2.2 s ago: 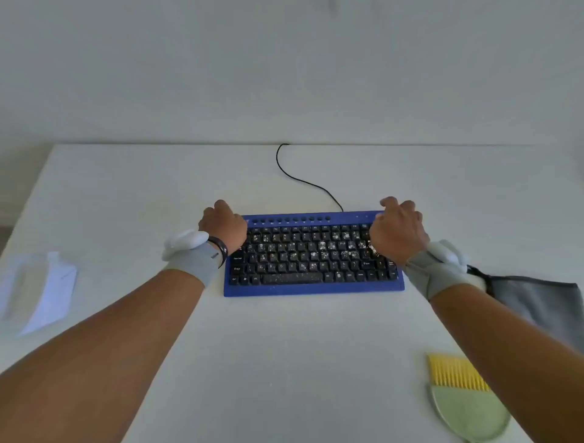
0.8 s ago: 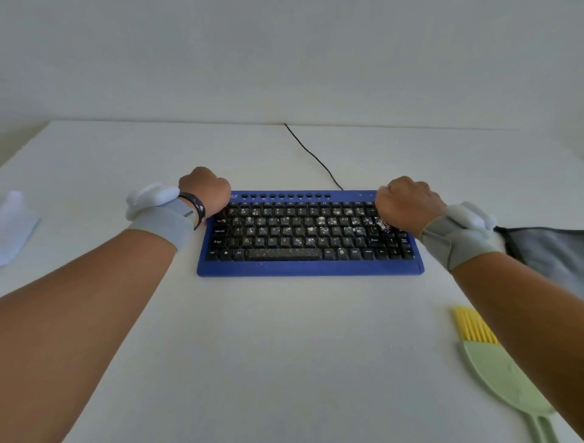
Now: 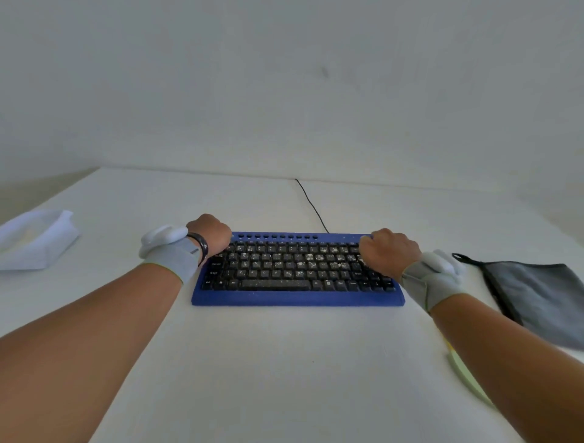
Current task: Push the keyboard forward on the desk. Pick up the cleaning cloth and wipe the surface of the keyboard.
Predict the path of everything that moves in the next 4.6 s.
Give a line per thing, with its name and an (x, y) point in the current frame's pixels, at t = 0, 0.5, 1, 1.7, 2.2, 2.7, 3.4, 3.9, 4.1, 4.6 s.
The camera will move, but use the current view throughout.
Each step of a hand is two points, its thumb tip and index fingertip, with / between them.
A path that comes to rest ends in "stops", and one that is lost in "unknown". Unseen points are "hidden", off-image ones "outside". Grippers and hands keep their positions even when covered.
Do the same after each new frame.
blue keyboard with black keys: (297, 268) (285, 270) (283, 272) (291, 296) (296, 333) (297, 342) (292, 343) stops
left hand: (213, 228)/(215, 236) (203, 229)/(204, 238) (200, 230)/(202, 235) (197, 242)/(197, 252) (196, 267)/(193, 281) (191, 274)/(191, 287) (242, 256)/(230, 272) (434, 264)/(422, 257) (487, 277)/(477, 275) (522, 287)/(528, 290)
right hand: (368, 239)/(373, 249) (359, 238)/(363, 237) (354, 238)/(358, 249) (370, 256)/(372, 262) (388, 288)/(391, 295) (387, 295)/(390, 297) (396, 290)/(409, 283) (508, 298)/(506, 297) (555, 308)/(563, 292) outside

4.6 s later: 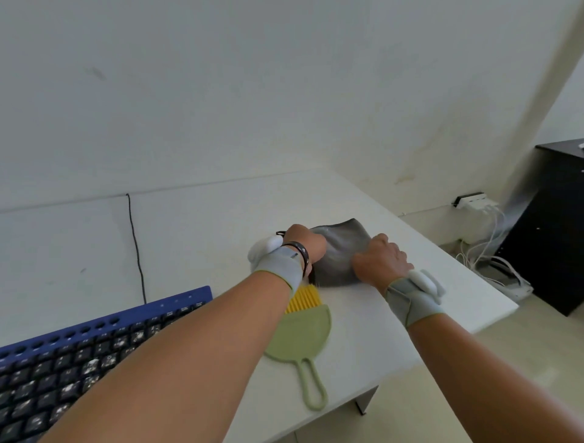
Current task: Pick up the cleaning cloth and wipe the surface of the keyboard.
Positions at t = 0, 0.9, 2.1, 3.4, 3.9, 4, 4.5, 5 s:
gray cleaning cloth with black loop: (342, 252) (262, 203) (125, 226) (126, 283) (132, 277) (128, 280) (146, 288) (141, 305)
left hand: (313, 245)/(313, 246) (240, 212)/(238, 197) (83, 206)/(71, 203) (38, 362)/(51, 307) (57, 305)/(56, 257) (57, 307)/(61, 263) (56, 388)/(72, 285) outside/(63, 306)
right hand: (366, 259)/(377, 248) (277, 201)/(282, 182) (115, 248)/(154, 223) (140, 285)/(142, 257) (113, 332)/(133, 271) (86, 342)/(115, 276) (120, 304)/(116, 295) (131, 307)/(114, 315)

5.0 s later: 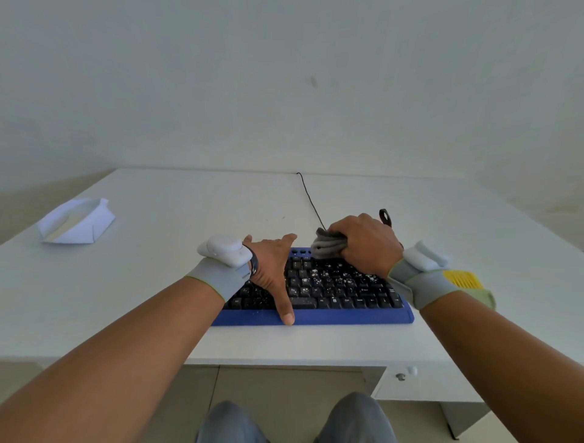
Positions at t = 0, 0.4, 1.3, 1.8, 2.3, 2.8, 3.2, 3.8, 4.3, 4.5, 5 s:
gray cleaning cloth with black loop: (336, 247) (340, 256) (314, 268) (310, 259) (316, 275) (324, 281) (317, 284) (319, 277) (301, 270) (310, 281) (285, 267)
left hand: (295, 318)/(295, 232) (295, 322)/(292, 242) (295, 320)/(290, 229) (293, 315)/(288, 230) (294, 319)/(288, 234) (289, 317)/(274, 247) (283, 318)/(274, 243) (283, 319)/(274, 243) (270, 322)/(264, 245) (271, 320)/(262, 247) (257, 319)/(252, 234)
right hand: (344, 243)/(334, 244) (357, 254)/(340, 257) (328, 262)/(309, 254) (325, 255)/(305, 249) (334, 266)/(313, 259) (349, 275)/(320, 256) (322, 288)/(311, 269) (316, 274)/(328, 270) (300, 258)/(307, 259) (310, 273)/(315, 271) (287, 253)/(290, 254)

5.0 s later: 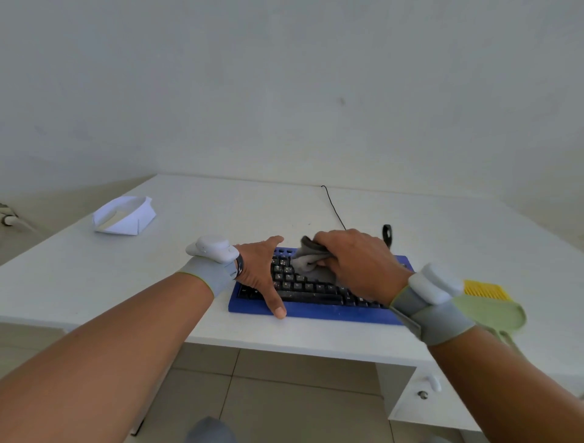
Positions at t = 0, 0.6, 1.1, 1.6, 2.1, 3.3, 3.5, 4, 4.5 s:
gray cleaning cloth with black loop: (317, 261) (355, 269) (310, 269) (294, 266) (281, 251) (272, 244) (257, 262) (269, 244) (279, 245)
left hand: (286, 311)/(282, 234) (282, 310)/(278, 233) (274, 312)/(268, 228) (274, 310)/(264, 225) (272, 311)/(260, 227) (259, 309)/(245, 231) (260, 310)/(247, 233) (261, 307)/(243, 237) (259, 309)/(253, 251)
right hand: (319, 249)/(322, 250) (360, 259)/(361, 261) (315, 260)/(304, 252) (300, 255)/(291, 249) (287, 242)/(288, 238) (275, 233)/(282, 228) (253, 252)/(267, 244) (275, 236)/(280, 229) (282, 235)/(288, 231)

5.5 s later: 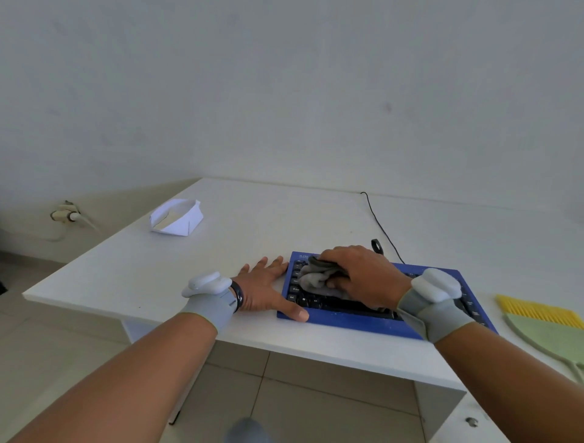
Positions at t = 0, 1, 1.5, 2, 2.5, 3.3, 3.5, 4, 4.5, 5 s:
gray cleaning cloth with black loop: (324, 278) (351, 299) (319, 300) (338, 293) (371, 306) (388, 309) (334, 301) (403, 315) (394, 314) (444, 312)
left hand: (305, 316)/(294, 261) (306, 317)/(292, 261) (303, 321)/(293, 262) (308, 316)/(293, 254) (307, 316)/(295, 257) (307, 317)/(295, 258) (307, 317)/(295, 258) (311, 322)/(298, 261) (367, 329)/(353, 260) (372, 328)/(355, 261)
right hand: (330, 277)/(318, 264) (362, 294)/(339, 281) (340, 288)/(310, 278) (356, 283)/(330, 267) (390, 294)/(362, 284) (407, 297)/(377, 286) (355, 290)/(330, 282) (425, 309)/(394, 291) (417, 307)/(386, 295) (473, 317)/(442, 295)

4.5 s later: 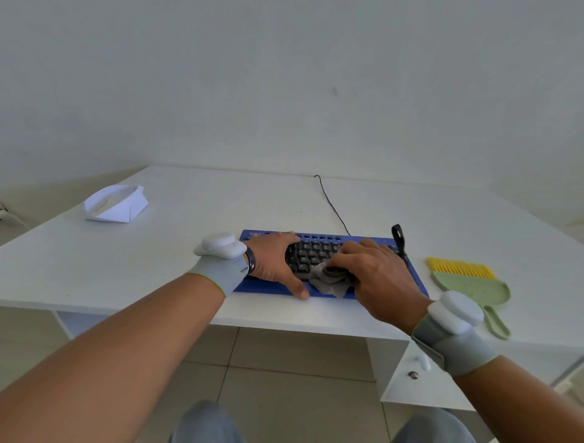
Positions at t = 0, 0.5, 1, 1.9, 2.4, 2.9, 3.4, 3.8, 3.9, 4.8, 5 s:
gray cleaning cloth with black loop: (333, 279) (377, 273) (378, 281) (382, 250) (388, 261) (362, 232) (391, 232) (358, 235) (370, 234) (393, 263) (409, 278)
left hand: (309, 295)/(300, 235) (313, 294)/(302, 235) (332, 297)/(324, 226) (334, 295)/(324, 224) (334, 296)/(324, 224) (360, 284)/(340, 201) (357, 286)/(339, 203) (357, 287)/(335, 204) (357, 287)/(335, 204) (382, 296)/(356, 210) (379, 292)/(355, 209)
right hand: (353, 271)/(326, 262) (401, 275)/(375, 258) (401, 279)/(376, 270) (390, 239)/(379, 235) (410, 254)/(386, 243) (369, 222)/(359, 219) (400, 230)/(391, 231) (369, 228)/(357, 227) (382, 229)/(369, 228) (412, 262)/(398, 253) (430, 275)/(410, 265)

